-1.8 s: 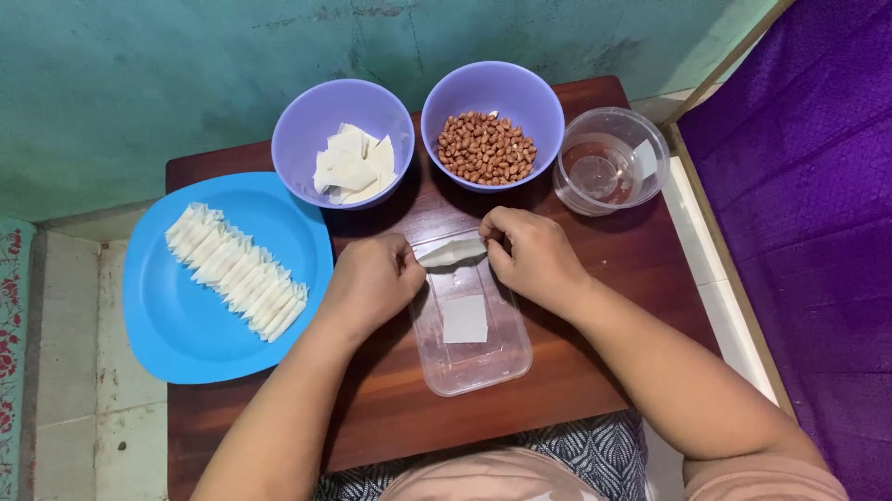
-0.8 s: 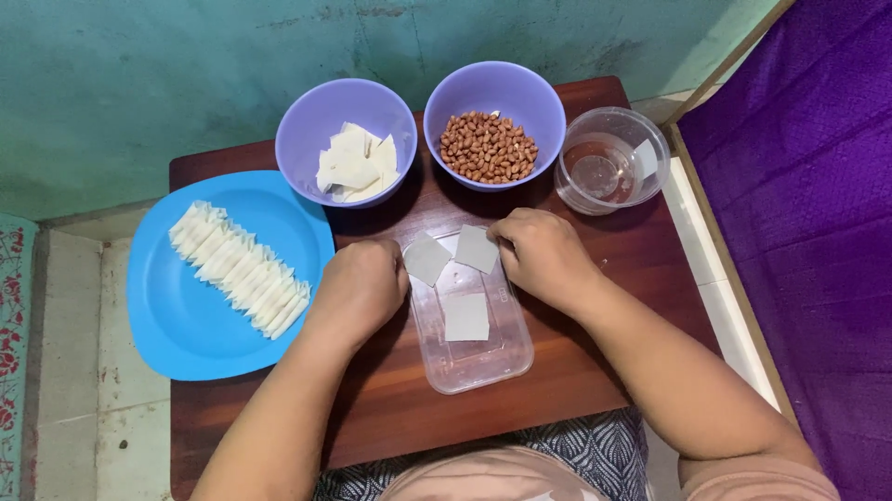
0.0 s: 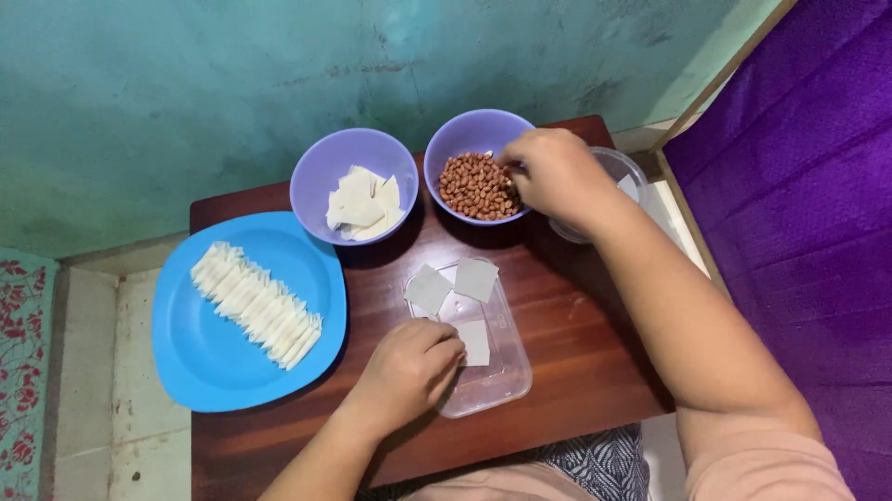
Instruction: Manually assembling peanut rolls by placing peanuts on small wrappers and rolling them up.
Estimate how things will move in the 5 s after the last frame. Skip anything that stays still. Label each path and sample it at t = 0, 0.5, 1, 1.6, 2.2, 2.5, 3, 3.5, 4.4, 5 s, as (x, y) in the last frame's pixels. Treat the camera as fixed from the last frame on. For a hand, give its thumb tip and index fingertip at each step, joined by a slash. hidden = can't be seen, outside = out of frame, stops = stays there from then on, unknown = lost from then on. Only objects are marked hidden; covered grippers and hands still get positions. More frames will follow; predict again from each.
small square wrapper: (472, 342) (472, 342) (472, 342) (472, 342) (461, 344) (451, 332) stops
right hand: (520, 174)/(503, 160) (531, 163)/(503, 165) (518, 187)/(494, 185) (512, 188)/(499, 186) (490, 335)/(483, 333) (488, 340)/(481, 338) (480, 341)/(473, 342) (479, 334)/(475, 340) (483, 336)/(486, 340) (482, 335)/(486, 337)

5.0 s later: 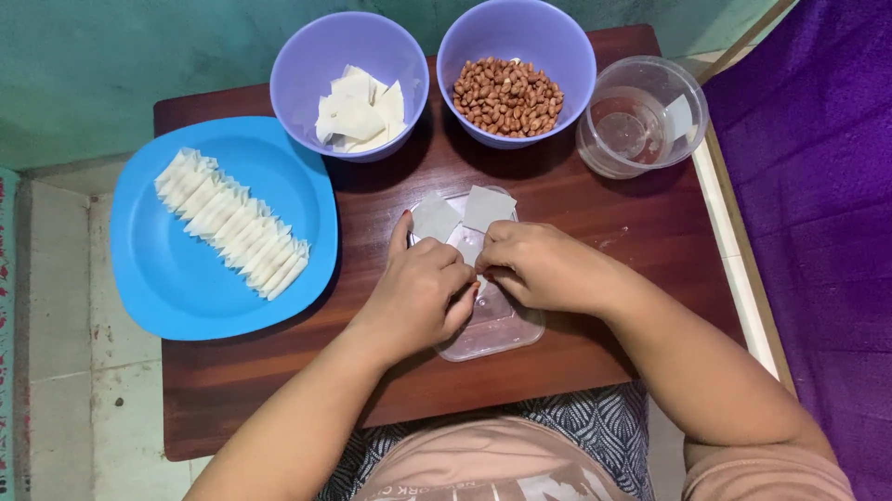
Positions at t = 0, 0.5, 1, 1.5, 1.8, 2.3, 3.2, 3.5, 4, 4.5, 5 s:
right hand: (497, 271)/(502, 274) (488, 292)/(493, 283) (490, 287)/(495, 281) (504, 283)/(496, 276) (488, 286)/(496, 282) (494, 286)/(505, 285) (490, 291)/(492, 280) (490, 284)/(496, 283) (486, 280)/(484, 277) stops

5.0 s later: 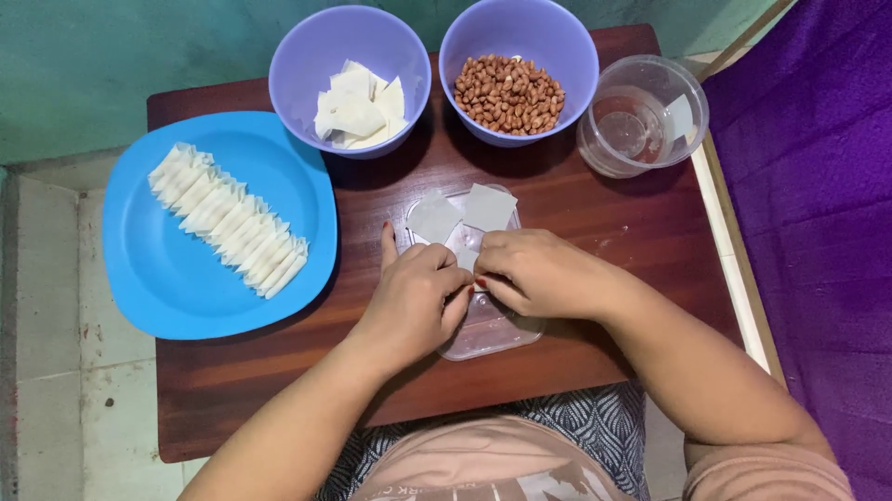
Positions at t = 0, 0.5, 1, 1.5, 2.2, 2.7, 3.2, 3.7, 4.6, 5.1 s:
small square wrapper: (468, 264) (471, 265) (482, 279) (484, 283) (482, 282) (488, 282) (488, 280) (485, 282) (480, 279) (479, 275)
right hand: (489, 277)/(479, 274) (492, 277)/(480, 273) (498, 270)/(488, 273) (503, 274)/(482, 267) (494, 286)/(500, 285) (496, 270)/(490, 266) (498, 265)/(484, 265) (499, 287)/(497, 278) (494, 283)/(498, 276) (491, 276)/(504, 276)

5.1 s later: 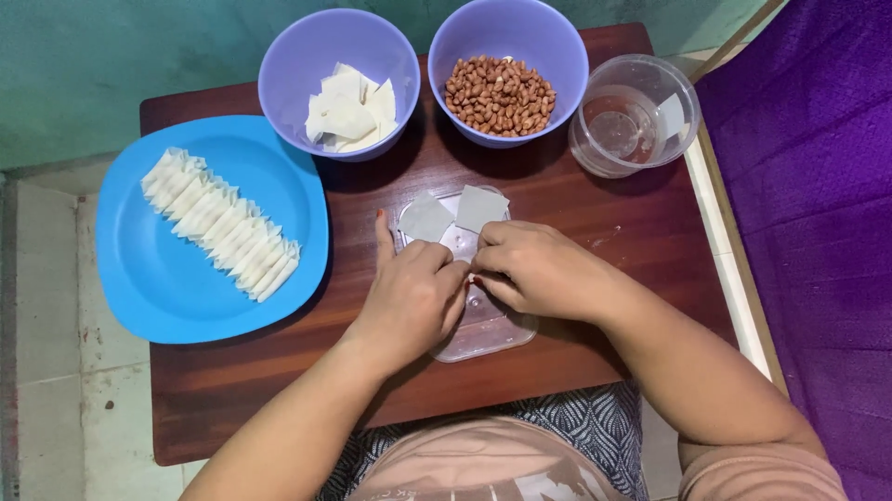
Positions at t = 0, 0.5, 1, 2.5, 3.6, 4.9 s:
small square wrapper: (472, 277) (480, 276) (483, 282) (477, 277) (460, 229) (458, 233)
left hand: (464, 282)/(462, 269) (468, 281)/(462, 272) (467, 284)/(463, 279) (465, 284)/(458, 277) (442, 254)/(452, 249) (448, 245)/(450, 234)
right hand: (484, 278)/(497, 277) (497, 266)/(484, 269) (502, 265)/(475, 273) (489, 283)/(478, 268) (453, 252)/(451, 239) (456, 255)/(451, 223)

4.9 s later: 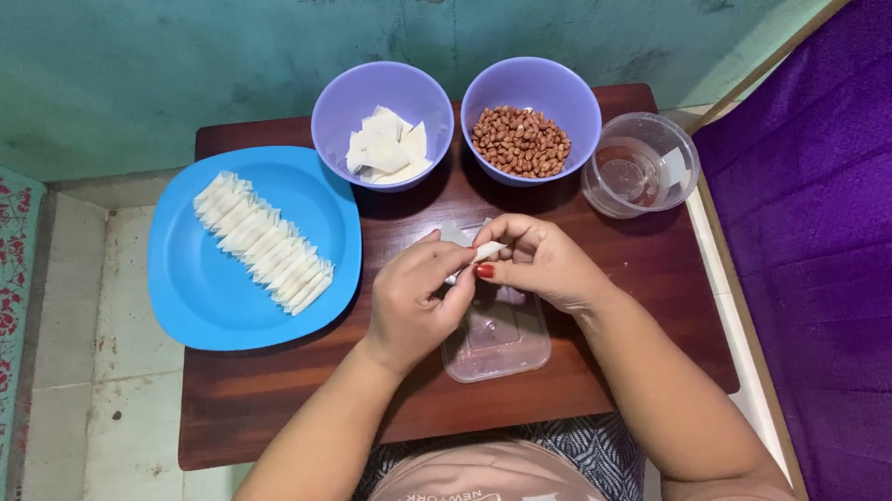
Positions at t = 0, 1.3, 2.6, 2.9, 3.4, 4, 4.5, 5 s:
small square wrapper: (482, 255) (271, 270) hidden hidden hidden hidden hidden hidden
small square wrapper: (491, 233) (491, 233) (493, 247) (494, 249) (483, 303) (491, 306) stops
left hand: (474, 264)/(477, 254) (265, 279)/(275, 269) (391, 299)/(395, 297) (468, 356)/(460, 320) (475, 354)/(453, 316) (472, 347)/(459, 312) stops
right hand: (478, 274)/(475, 246) (476, 271)/(472, 254) (518, 251)/(506, 242) (529, 272)/(510, 271) (520, 306)/(500, 309) (562, 266)/(533, 241) (522, 142)/(516, 135) (518, 144)/(512, 139)

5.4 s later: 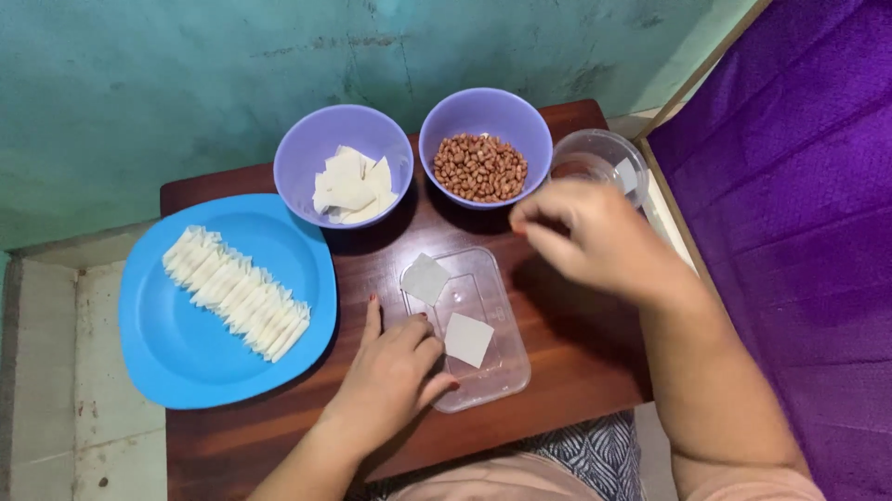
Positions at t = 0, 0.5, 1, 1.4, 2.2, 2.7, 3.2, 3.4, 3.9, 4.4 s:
pinch of peanuts: (519, 227) (477, 350) (472, 358) hidden hidden hidden hidden hidden hidden hidden
left hand: (453, 381)/(437, 355) (462, 377)/(450, 361) (469, 364)/(464, 355) (465, 354)/(462, 351) (468, 354)/(463, 352) (471, 355)/(468, 352) (469, 350)/(465, 346) stops
right hand: (534, 234)/(523, 223) (501, 339)/(488, 333) (483, 354)/(473, 356) (484, 357)/(472, 358) (484, 348)/(472, 349) (480, 347)/(478, 349) (487, 345)/(476, 343) (483, 354)/(478, 351) (475, 354)/(476, 349) (477, 348)/(476, 346)

